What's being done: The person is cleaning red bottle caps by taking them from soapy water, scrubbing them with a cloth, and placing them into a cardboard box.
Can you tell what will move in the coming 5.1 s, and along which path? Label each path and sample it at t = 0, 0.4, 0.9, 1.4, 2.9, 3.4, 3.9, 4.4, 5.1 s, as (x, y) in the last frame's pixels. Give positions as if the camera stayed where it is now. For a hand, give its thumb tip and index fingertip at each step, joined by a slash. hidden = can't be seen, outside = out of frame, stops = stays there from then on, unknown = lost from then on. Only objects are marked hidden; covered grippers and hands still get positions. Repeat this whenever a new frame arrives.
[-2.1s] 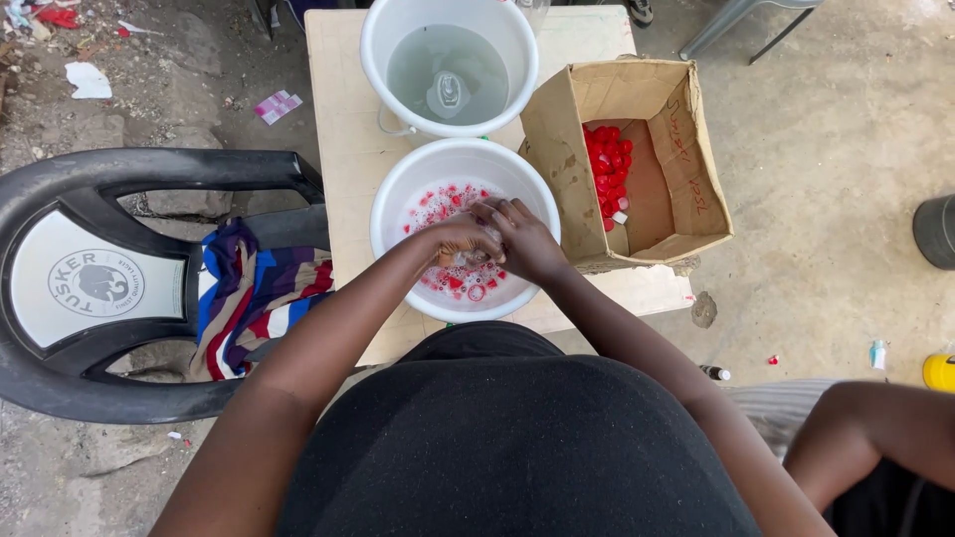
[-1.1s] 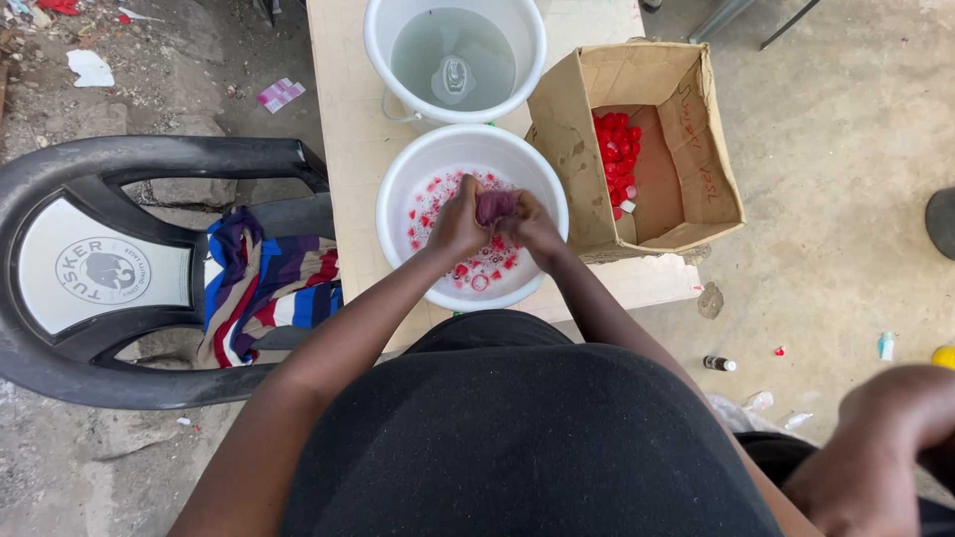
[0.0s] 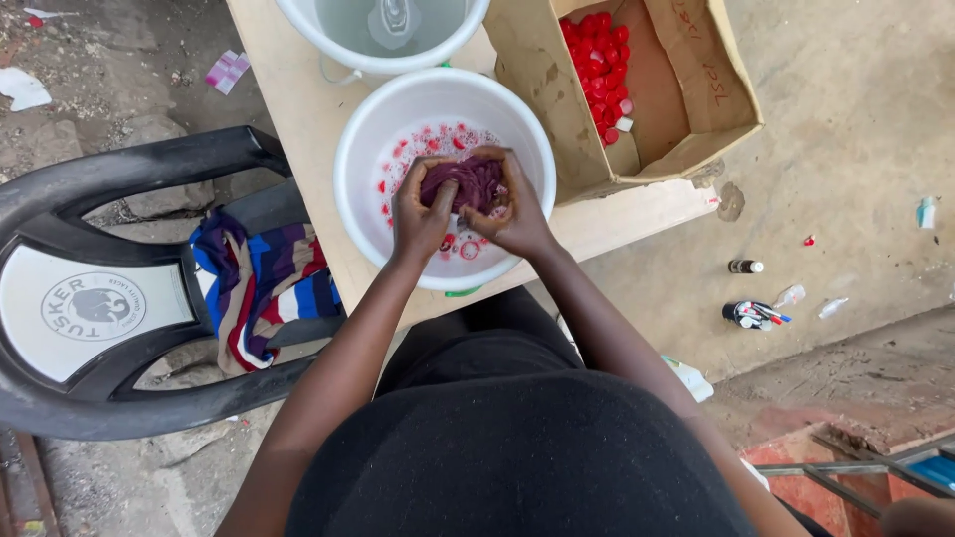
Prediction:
purple cloth: (463, 185) (471, 196) (476, 206) (475, 205) (471, 204) (470, 200) (477, 184) (498, 184) (489, 192)
left hand: (453, 180)/(453, 162) (457, 196)/(465, 180) (463, 217)/(474, 196) (458, 211)/(469, 192) (453, 209)/(466, 189) (452, 207)/(465, 185) (462, 170)/(457, 170) (485, 198)/(481, 190) (458, 159)/(447, 142)
right hand: (462, 206)/(480, 145) (482, 210)/(480, 173) (479, 218)/(489, 196) (483, 217)/(486, 191) (475, 213)/(481, 186) (474, 213)/(481, 182) (472, 198)/(494, 174) (491, 177)/(524, 184) (468, 204)/(479, 174)

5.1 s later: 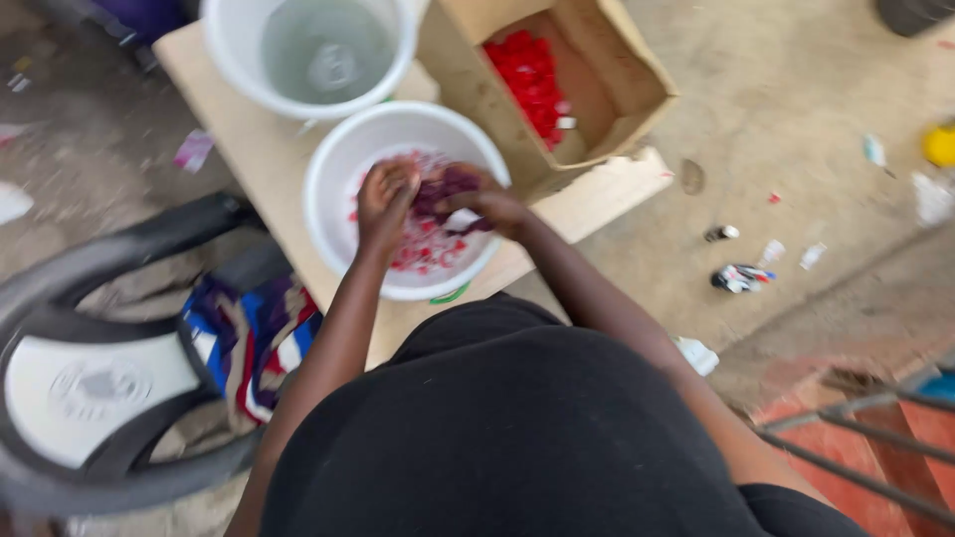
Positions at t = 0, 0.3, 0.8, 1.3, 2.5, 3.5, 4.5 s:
purple cloth: (449, 197) (505, 150) (489, 174) (453, 188) (479, 203) (518, 53) (432, 150)
red bottle cap: hidden hidden (398, 190) hidden (455, 205) hidden hidden
left hand: (417, 174)/(405, 162) (427, 206)/(413, 169) (409, 200)/(403, 167) (426, 169)/(422, 163) (461, 221)/(424, 153) (432, 217)/(422, 209) (420, 160)/(392, 124)
right hand: (432, 210)/(438, 183) (500, 143)/(497, 135) (476, 152)/(483, 153) (441, 199)/(433, 180) (444, 182)/(458, 193) (498, 53)/(511, 48) (401, 154)/(402, 147)

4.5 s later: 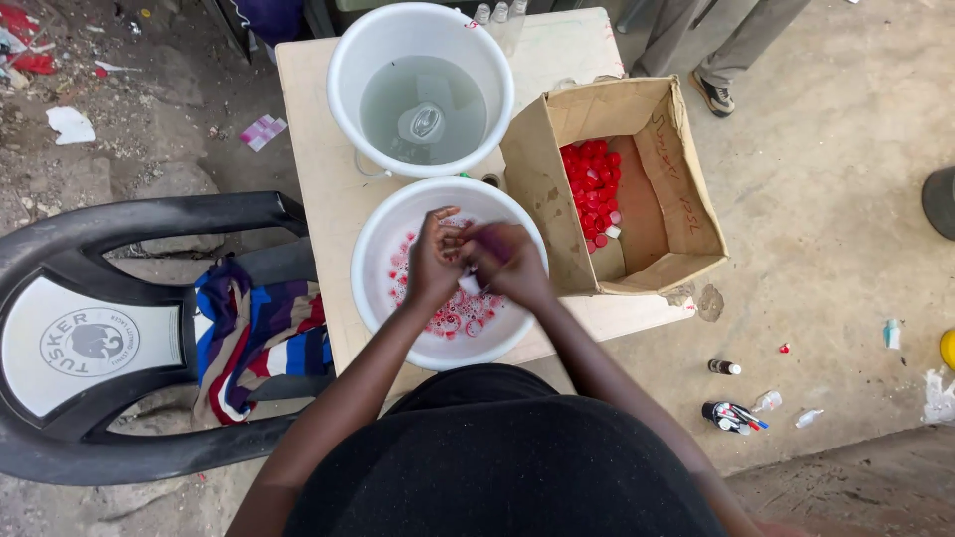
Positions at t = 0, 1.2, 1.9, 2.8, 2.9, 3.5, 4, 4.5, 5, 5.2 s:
purple cloth: (489, 251) (482, 299) (494, 271) (600, 179) (600, 174) (626, 205) (490, 274) (486, 284) (496, 293) (507, 289)
left hand: (473, 249)/(459, 210) (468, 255)/(463, 258) (486, 276)/(478, 229) (474, 278)/(466, 259) (472, 275)/(466, 256) (452, 235)/(454, 230) (473, 267)/(462, 245) (474, 267)/(467, 251) (467, 268)/(473, 256) (486, 281)/(477, 255)
right hand: (460, 245)/(462, 239) (472, 291)/(472, 271) (479, 263)/(491, 248) (606, 136)/(604, 155) (605, 132)/(614, 153) (610, 191)/(630, 194) (477, 283)/(480, 259) (467, 285)/(467, 268) (476, 288)/(483, 275) (487, 278)/(493, 269)

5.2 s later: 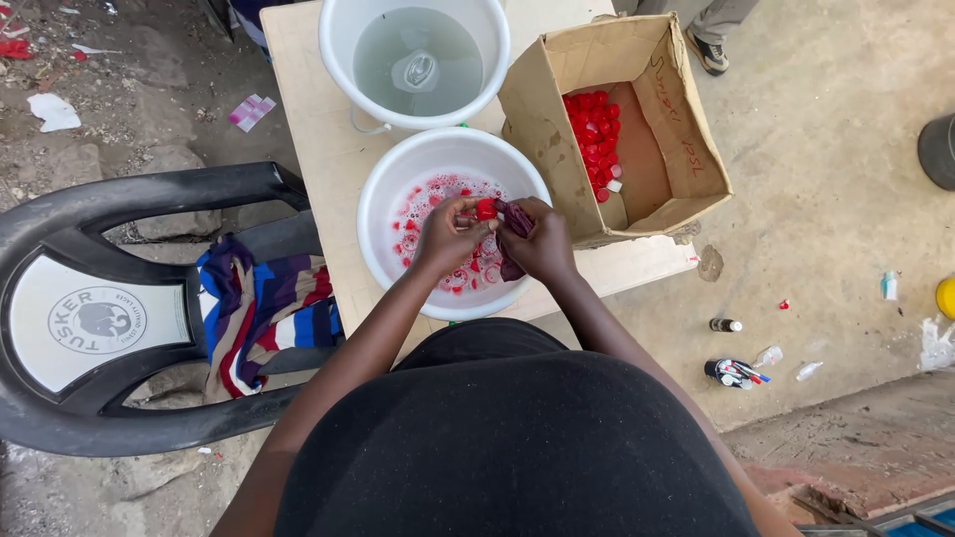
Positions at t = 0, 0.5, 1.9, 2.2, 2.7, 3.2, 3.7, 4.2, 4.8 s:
purple cloth: (515, 231) (505, 227) (523, 215) (627, 145) (593, 121) (605, 140) (498, 222) stops
handful of red and white bottle caps: (485, 210) (474, 190) (494, 203) (629, 100) hidden hidden hidden hidden hidden
left hand: (494, 223)/(483, 200) (480, 184)/(477, 198) (488, 218)/(491, 199) (496, 226)/(487, 195) (457, 235)/(456, 222) (467, 214)/(460, 211) (468, 224)/(461, 204) (480, 231)/(478, 213) (470, 216)/(476, 219)
right hand: (494, 222)/(500, 212) (486, 223)/(500, 185) (491, 213)/(510, 193) (614, 99)/(629, 123) (585, 88)/(601, 103) (589, 107)/(605, 102) (467, 211)/(477, 193) (486, 232)/(489, 210) (476, 229)/(484, 198)

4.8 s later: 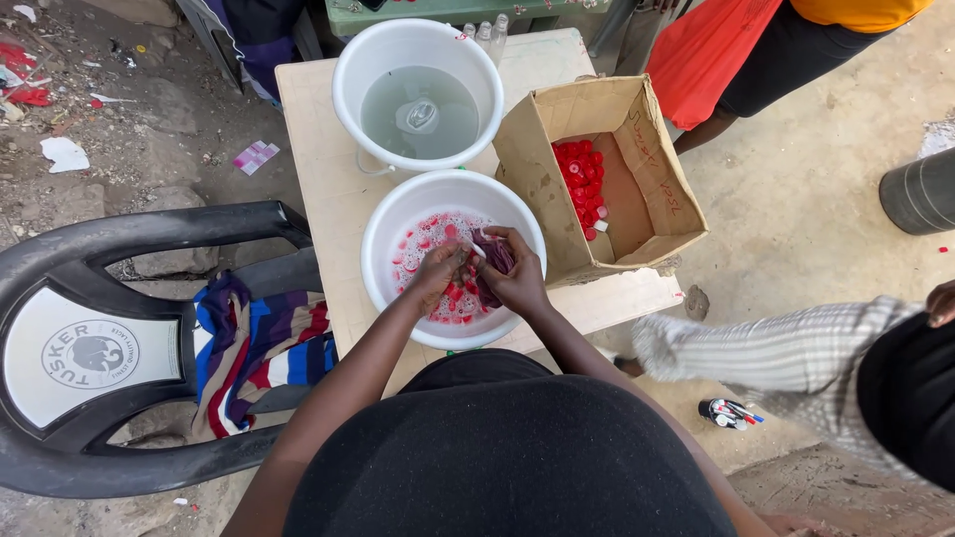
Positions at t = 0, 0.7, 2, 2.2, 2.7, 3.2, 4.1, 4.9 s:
purple cloth: (494, 258) (489, 272) (546, 220) (609, 175) (568, 170) (565, 193) (483, 259) (496, 275)
red bottle cap: hidden hidden (534, 176) (630, 130) hidden hidden hidden hidden
red bottle cap: hidden hidden (459, 272) (453, 273) hidden hidden (465, 236) (472, 237)
left hand: (468, 248)/(475, 252) (461, 234)/(465, 248) (459, 252)/(458, 236) (457, 264)/(454, 241) (460, 256)/(457, 245) (462, 234)/(464, 233) (464, 246)/(459, 228) (468, 272)/(486, 229)
right hand: (475, 258)/(483, 230) (485, 231)/(482, 228) (520, 191)/(535, 183) (619, 130)/(626, 136) (555, 138)/(574, 150) (555, 155)/(554, 156) (471, 226)/(476, 240) (480, 255)/(494, 253)

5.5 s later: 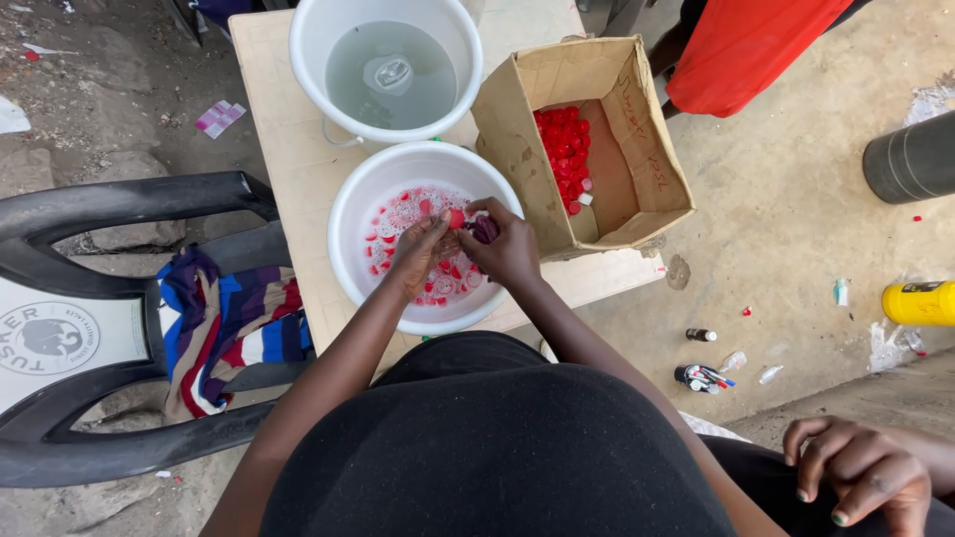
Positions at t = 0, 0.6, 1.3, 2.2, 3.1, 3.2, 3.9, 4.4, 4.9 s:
purple cloth: (483, 230) (570, 139) (585, 121) (455, 222) (471, 231) (469, 239) (462, 233) (464, 241) (462, 226)
red bottle cap: hidden hidden (439, 189) hidden hidden hidden (439, 210) (444, 207) (441, 196)
left hand: (449, 210)/(451, 225) (459, 244)/(459, 217) (444, 201)/(435, 181) (445, 220)/(454, 229) (441, 216)/(434, 208) (438, 211)/(436, 208) (431, 205)/(439, 214) (450, 215)/(446, 200) (451, 204)/(443, 190)
right hand: (456, 237)/(468, 212) (562, 115)/(572, 112) (583, 92)/(604, 100) (443, 221)/(459, 222) (466, 214)/(471, 210) (456, 223)/(461, 214) (443, 218)/(449, 201) (454, 211)/(459, 206) (452, 201)/(461, 184)

